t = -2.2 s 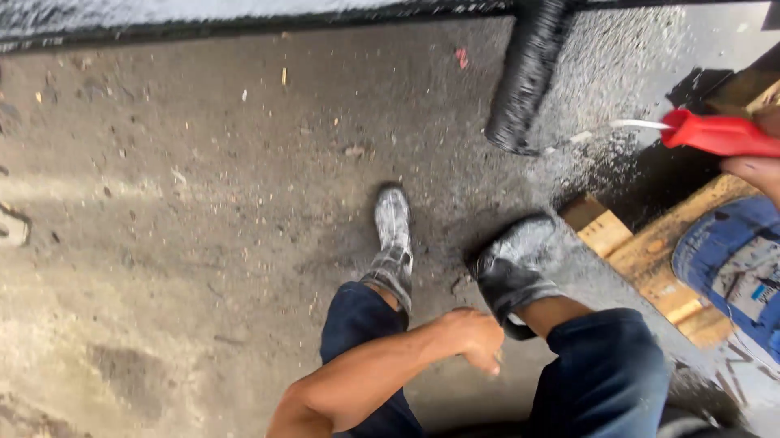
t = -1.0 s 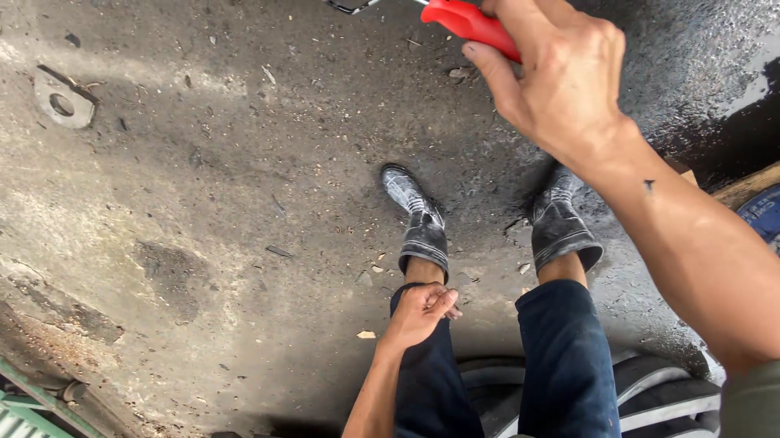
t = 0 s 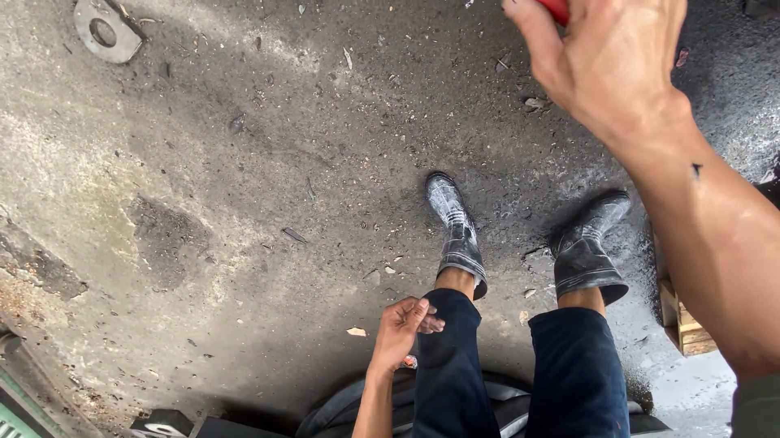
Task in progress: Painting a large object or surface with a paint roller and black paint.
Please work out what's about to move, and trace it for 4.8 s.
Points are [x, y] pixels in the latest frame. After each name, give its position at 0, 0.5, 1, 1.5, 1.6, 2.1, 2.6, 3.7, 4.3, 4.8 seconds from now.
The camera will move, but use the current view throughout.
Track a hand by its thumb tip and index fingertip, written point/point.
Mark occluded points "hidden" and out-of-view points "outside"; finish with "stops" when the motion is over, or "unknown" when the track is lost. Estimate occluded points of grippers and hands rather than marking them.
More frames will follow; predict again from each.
paint roller with red handle: [553, 8] [557, 24] [657, 174] [626, 95] [632, 82] [652, 76] [678, 86] [712, 91] [688, 106] [576, 93]
left hand: [423, 301]/[433, 312] [402, 297]/[412, 309] [437, 293]/[445, 296] [463, 246]/[451, 244] [447, 241]/[432, 239] [453, 235]/[436, 239] [458, 238]/[442, 244] [474, 236]/[456, 242] [475, 235]/[458, 242] [467, 235]/[452, 245]
right hand: [526, 19]/[548, 16] [556, 52]/[580, 26] [682, 221]/[707, 202] [588, 146]/[612, 136] [601, 121]/[624, 112] [625, 117]/[641, 83] [654, 120]/[665, 85] [689, 127]/[692, 93] [659, 139]/[673, 116] [560, 133]/[564, 115]

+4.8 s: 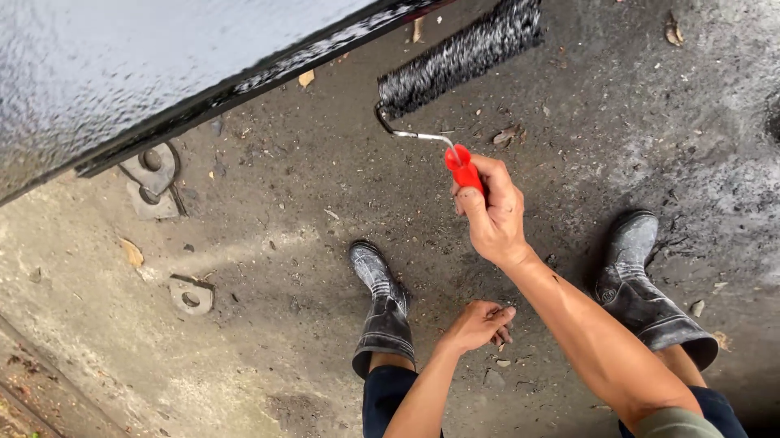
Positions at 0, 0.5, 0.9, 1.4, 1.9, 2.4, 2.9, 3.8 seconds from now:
paint roller with red handle: [448, 142] [403, 96] [380, 96] [341, 119] [312, 139] [276, 157] [214, 175] [191, 181]
left hand: [511, 309]/[506, 326] [499, 305]/[496, 324] [496, 305]/[494, 324] [497, 301]/[497, 317] [487, 305]/[493, 314] [477, 307]/[486, 312] [457, 314]/[467, 318] [450, 313]/[462, 312]
right hand: [462, 188]/[461, 165] [403, 146]/[406, 114] [380, 152]/[383, 123] [351, 167]/[351, 136] [322, 183]/[322, 154] [282, 196]/[284, 173] [221, 212]/[224, 187] [191, 211]/[200, 185]

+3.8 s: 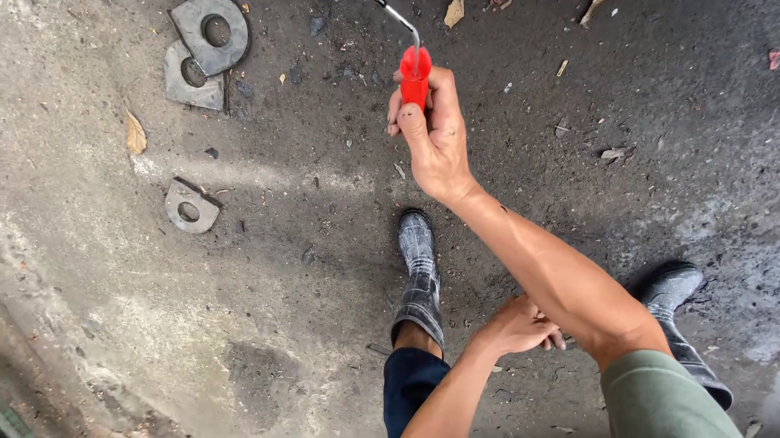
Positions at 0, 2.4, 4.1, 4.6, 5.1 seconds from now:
paint roller with red handle: [416, 63] outside outside [768, 34] outside
left hand: [556, 319]/[564, 321] [481, 295]/[481, 292] unknown
right hand: [409, 101]/[405, 75] [559, 36]/[555, 10] [685, 42]/[675, 18] [744, 92]/[735, 70] outside

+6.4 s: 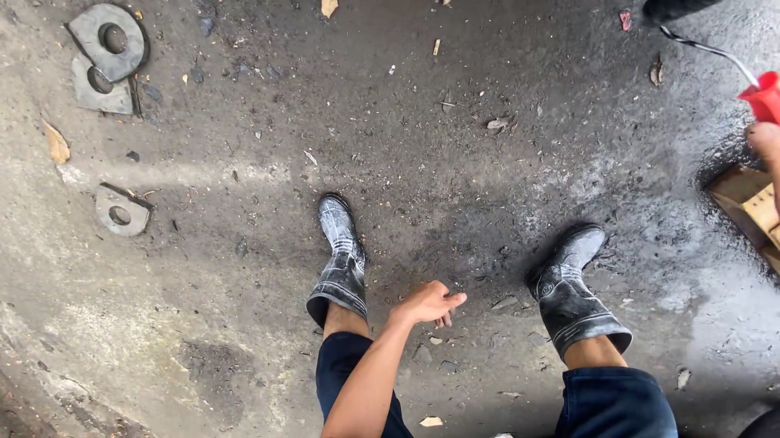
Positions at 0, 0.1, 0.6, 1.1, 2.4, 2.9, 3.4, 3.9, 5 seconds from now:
paint roller with red handle: [753, 83] [716, 49] [252, 72] [482, 98] outside outside outside outside hidden
left hand: [464, 295]/[445, 314] [463, 293]/[449, 312] [459, 287]/[444, 309] [462, 303]/[448, 323] [762, 339]/[751, 329] [735, 302]/[721, 297] [717, 254]/[709, 251] outside outside
right hand: [722, 113]/[732, 91] [705, 101]/[710, 81] [285, 104]/[290, 63] [505, 145]/[529, 102] outside outside outside outside unknown

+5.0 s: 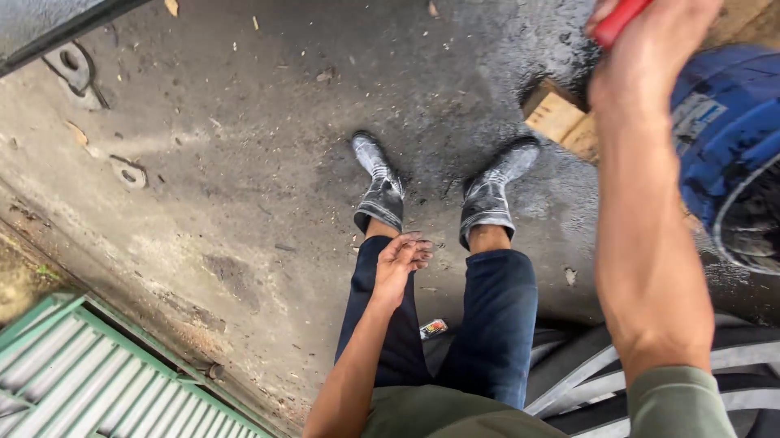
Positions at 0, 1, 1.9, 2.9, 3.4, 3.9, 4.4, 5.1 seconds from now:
paint roller with red handle: hidden [283, 127] [755, 379] hidden hidden outside [163, 155] [68, 61]
left hand: [411, 242]/[420, 236] [292, 242]/[304, 235] [647, 132]/[634, 121] [442, 206]/[445, 203] [515, 241]/[522, 239] [412, 226]/[425, 224] [297, 237]/[315, 229] [292, 288]/[305, 283]

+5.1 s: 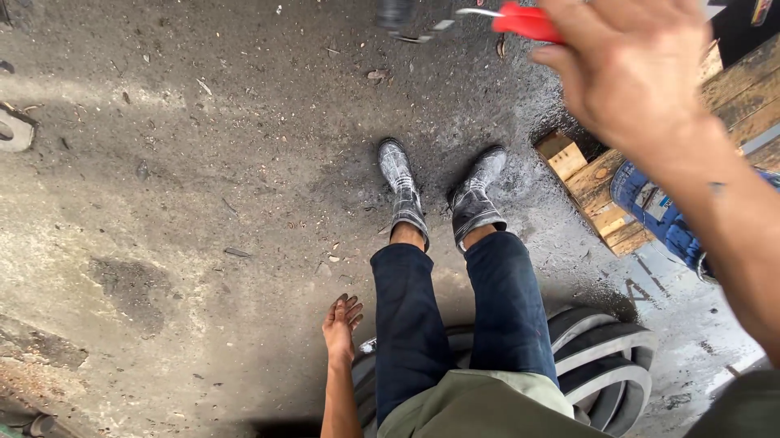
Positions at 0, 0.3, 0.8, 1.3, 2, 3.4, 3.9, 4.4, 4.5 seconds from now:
paint roller with red handle: [500, 16] [248, 86] [418, 4] [509, 123] [568, 200] hidden hidden hidden [651, 257]
blue paint bucket: [664, 217] [664, 217] [664, 217] [664, 217] [664, 217] [678, 206] [683, 224] [442, 208] [356, 187]
left hand: [340, 302]/[346, 296] [338, 299]/[344, 291] [342, 303]/[350, 296] [334, 302]/[340, 293] [386, 216]/[391, 209] [705, 245]/[692, 229] [718, 249]/[700, 250] [470, 240]/[463, 242] [391, 213]/[385, 215]
right hand: [546, 63]/[553, 15] [330, 121]/[301, 55] [485, 61]/[465, 17] unknown

